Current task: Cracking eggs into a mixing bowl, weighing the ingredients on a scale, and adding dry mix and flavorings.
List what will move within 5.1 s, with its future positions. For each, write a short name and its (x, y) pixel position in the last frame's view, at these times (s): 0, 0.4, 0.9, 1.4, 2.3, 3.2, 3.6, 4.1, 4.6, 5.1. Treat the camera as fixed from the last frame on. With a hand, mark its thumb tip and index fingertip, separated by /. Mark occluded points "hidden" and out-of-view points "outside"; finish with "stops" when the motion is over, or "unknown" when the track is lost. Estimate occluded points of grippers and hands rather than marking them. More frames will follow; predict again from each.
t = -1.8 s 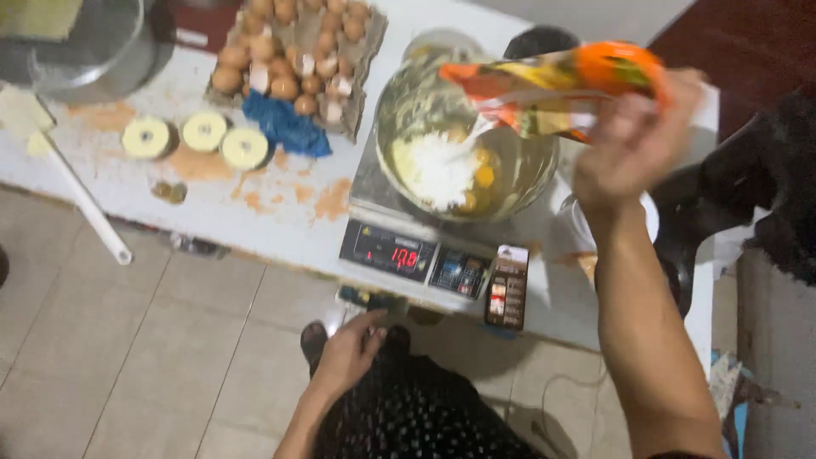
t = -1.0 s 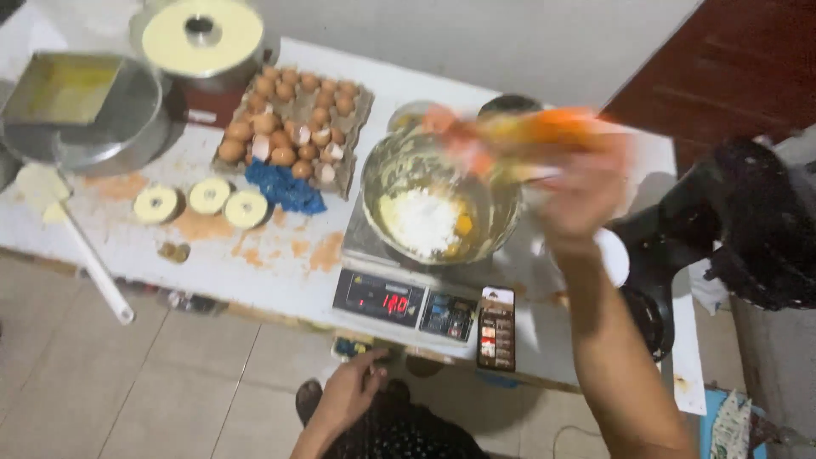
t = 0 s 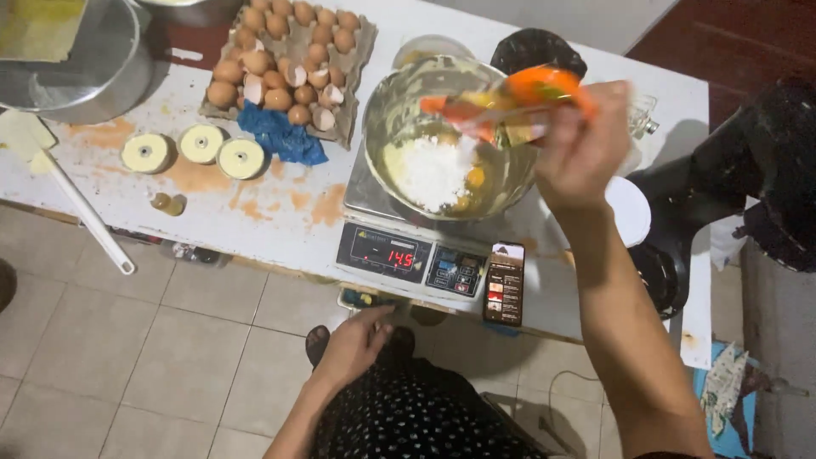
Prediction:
orange plastic packet of dry mix: (510, 105) (514, 118) (490, 105) (491, 107) (483, 29) (483, 42) (510, 91) (506, 89) (501, 112) (517, 99)
left hand: (386, 333)/(391, 313) (384, 340)/(389, 322) (379, 326)/(388, 305) (407, 138)/(396, 109) (428, 80)/(428, 84) (397, 80)/(403, 88) (405, 106)/(423, 82) (387, 112)/(415, 115) (395, 114)/(398, 117) (431, 115)/(430, 85)
right hand: (580, 112)/(578, 98) (591, 117)/(580, 104) (561, 92)/(559, 83) (566, 85)/(569, 81) (482, 110)/(494, 113) (510, 111)/(513, 82) (587, 72)/(609, 69) (588, 64)/(580, 66) (563, 103)/(578, 66) (608, 61)/(635, 46)

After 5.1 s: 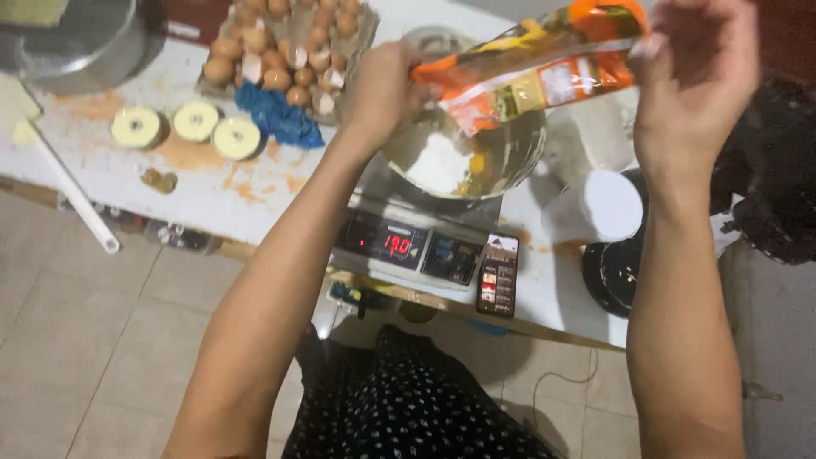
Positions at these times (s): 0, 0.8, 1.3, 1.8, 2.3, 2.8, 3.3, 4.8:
orange plastic packet of dry mix: (535, 69) (529, 94) (508, 111) (512, 126) (568, 368) outside (630, 447) (764, 384)
left hand: (444, 86)/(445, 54) (406, 77)/(428, 74) (422, 83)/(438, 81) (436, 71)/(430, 70) (614, 311)/(604, 308) (574, 449)/(571, 435) (667, 422)/(656, 417) (791, 356)/(790, 354)
right hand: (637, 25)/(665, 12) (601, 87)/(609, 71) (581, 128)/(556, 111) (608, 161)/(588, 153) (565, 418)/(563, 408) outside outside (792, 414)/(784, 414)

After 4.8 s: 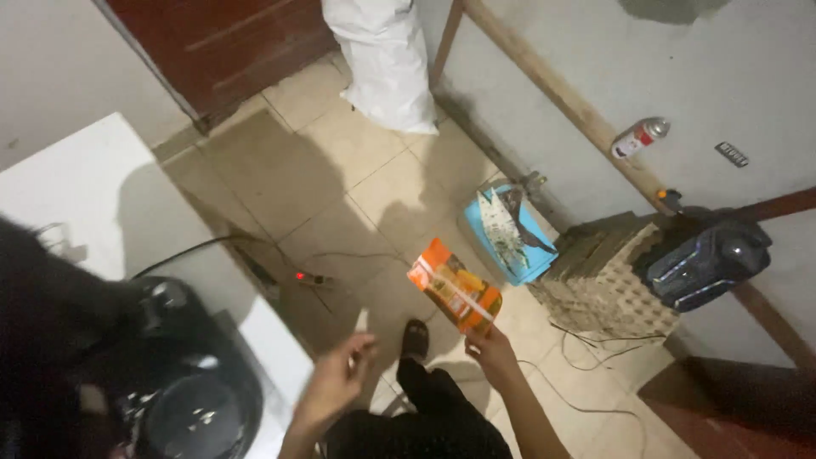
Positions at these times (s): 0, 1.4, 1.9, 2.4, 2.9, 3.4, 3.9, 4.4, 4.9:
orange plastic packet of dry mix: (455, 287) outside outside outside hidden hidden hidden hidden hidden
right hand: (464, 329)/(466, 325) outside (375, 78)/(372, 76) (390, 181)/(380, 183) (397, 254)/(392, 259) outside outside outside outside

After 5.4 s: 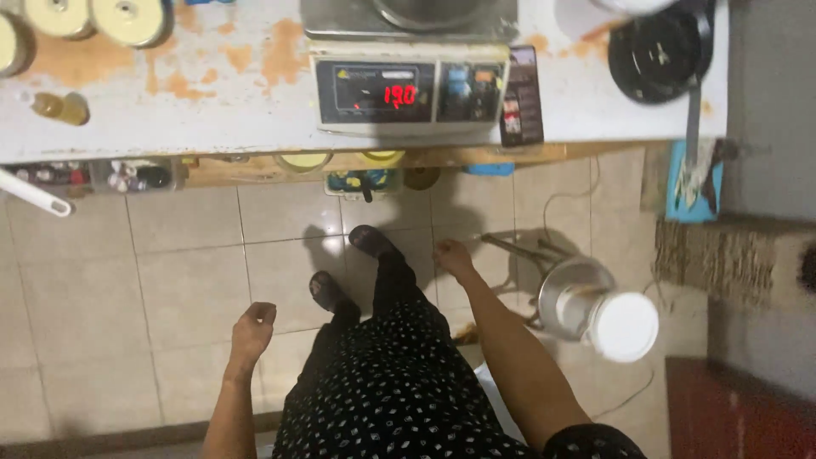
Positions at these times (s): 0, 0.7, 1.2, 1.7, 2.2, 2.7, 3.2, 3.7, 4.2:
left hand: (272, 310)/(269, 307) (213, 365)/(218, 362) (229, 379)/(232, 376) (230, 375)/(234, 372) (228, 355)/(230, 352) (250, 355)/(248, 351) (343, 343)/(340, 341) (355, 361)/(348, 359) (362, 371)/(357, 378)
right hand: (437, 248)/(438, 246) (425, 309)/(425, 301) (409, 295)/(406, 286) (420, 304)/(418, 299) (427, 316)/(427, 308) (461, 336)/(458, 327) (516, 330)/(523, 326) (537, 307)/(533, 300) (525, 291)/(521, 287)

